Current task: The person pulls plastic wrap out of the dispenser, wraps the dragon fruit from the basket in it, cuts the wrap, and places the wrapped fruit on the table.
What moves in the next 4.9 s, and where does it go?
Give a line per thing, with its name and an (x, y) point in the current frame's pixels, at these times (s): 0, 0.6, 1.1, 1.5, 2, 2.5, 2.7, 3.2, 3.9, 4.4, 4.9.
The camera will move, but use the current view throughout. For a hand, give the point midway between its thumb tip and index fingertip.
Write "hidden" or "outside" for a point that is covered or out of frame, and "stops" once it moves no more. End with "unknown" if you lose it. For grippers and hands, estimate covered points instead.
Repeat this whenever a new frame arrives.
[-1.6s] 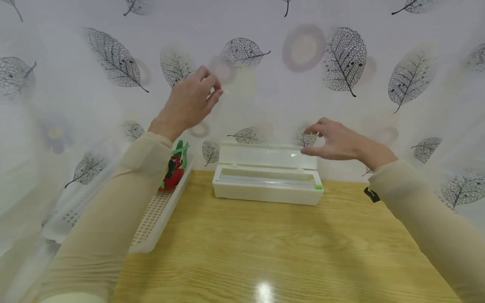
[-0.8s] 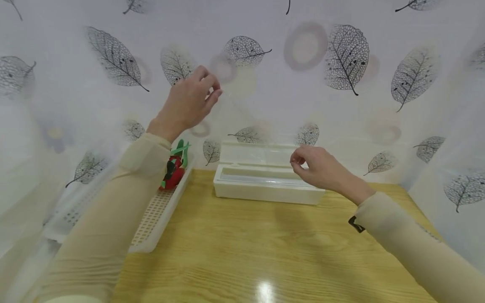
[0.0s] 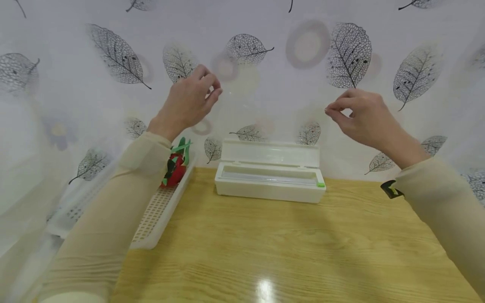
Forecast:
clear plastic wrap sheet: (269, 139) (275, 134) (276, 132) (276, 130) (277, 128) (279, 125) (279, 124) (278, 121) (279, 118) (279, 120) (278, 132)
left hand: (217, 90) (217, 90) (216, 85) (219, 80) (219, 73) (221, 69) (221, 67) (221, 62) (221, 56) (217, 62) (208, 89)
right hand: (329, 114) (343, 99) (347, 92) (352, 85) (353, 78) (355, 73) (356, 72) (355, 66) (355, 58) (356, 66) (358, 93)

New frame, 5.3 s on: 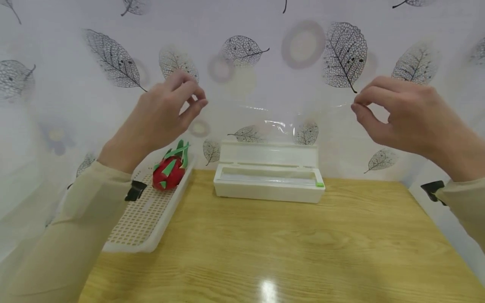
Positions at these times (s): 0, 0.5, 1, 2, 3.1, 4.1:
clear plastic wrap sheet: (274, 138) (275, 146) (274, 154) (273, 174) (270, 200) (265, 223)
left hand: (203, 103) (201, 113) (209, 127) (214, 159) (215, 209) (217, 251)
right hand: (358, 109) (360, 121) (355, 131) (342, 158) (333, 220) (325, 271)

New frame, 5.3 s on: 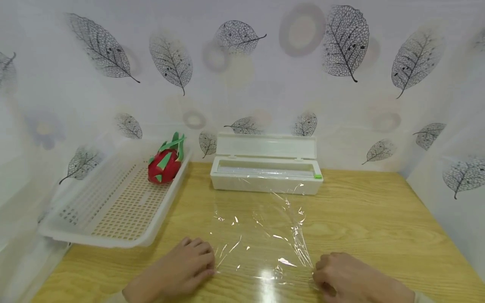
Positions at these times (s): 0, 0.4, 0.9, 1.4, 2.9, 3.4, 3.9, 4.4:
left hand: (212, 273) (210, 284) (208, 278) (213, 270) (210, 282) (208, 283) (208, 278) (208, 285)
right hand: (326, 292) (327, 297) (333, 281) (312, 219) (318, 209) (315, 259) (314, 286) (313, 297)

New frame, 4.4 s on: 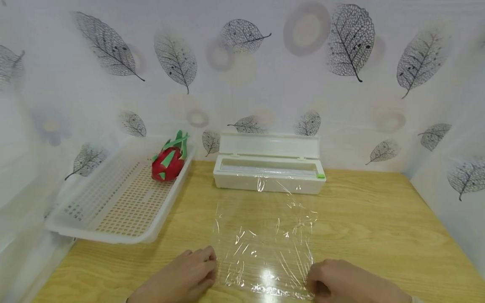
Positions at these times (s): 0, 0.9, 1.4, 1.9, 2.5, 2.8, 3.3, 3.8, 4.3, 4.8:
left hand: (211, 283) (201, 254) (176, 190) (168, 154) (165, 144) (165, 152) (167, 156) (169, 157) (171, 157) (175, 156)
right hand: (315, 296) (302, 254) (302, 255) (302, 255) (305, 256) (306, 257) stops

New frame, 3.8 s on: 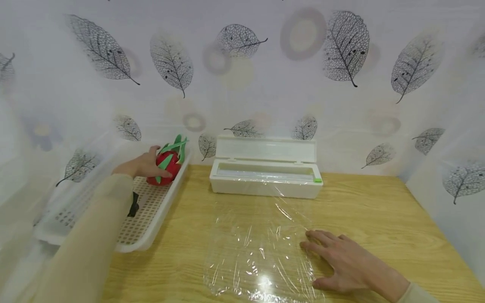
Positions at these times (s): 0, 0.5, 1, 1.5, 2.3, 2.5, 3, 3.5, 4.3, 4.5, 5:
red and green dragon fruit: (164, 167) (165, 166) (167, 166) (164, 168) (162, 168) (162, 169) (161, 167) (157, 153) (172, 156) (175, 158) (186, 165)
left hand: (164, 161) (167, 161) (171, 160) (168, 165) (165, 170) (164, 169) (161, 167) (158, 153) (172, 155) (173, 156) (185, 163)

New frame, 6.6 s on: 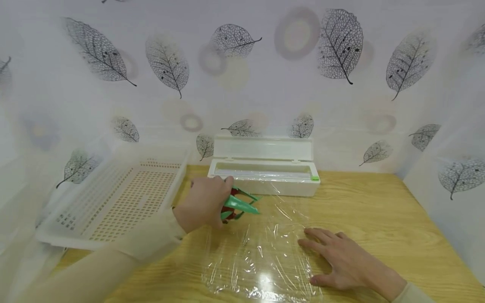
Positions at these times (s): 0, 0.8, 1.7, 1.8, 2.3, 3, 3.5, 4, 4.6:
red and green dragon fruit: (226, 204) (242, 209) (265, 223) (264, 223) (266, 221) (267, 215) (269, 216) (267, 221) (267, 220)
left hand: (220, 209) (245, 204) (258, 224) (259, 224) (268, 222) (263, 213) (267, 215) (264, 220) (263, 219)

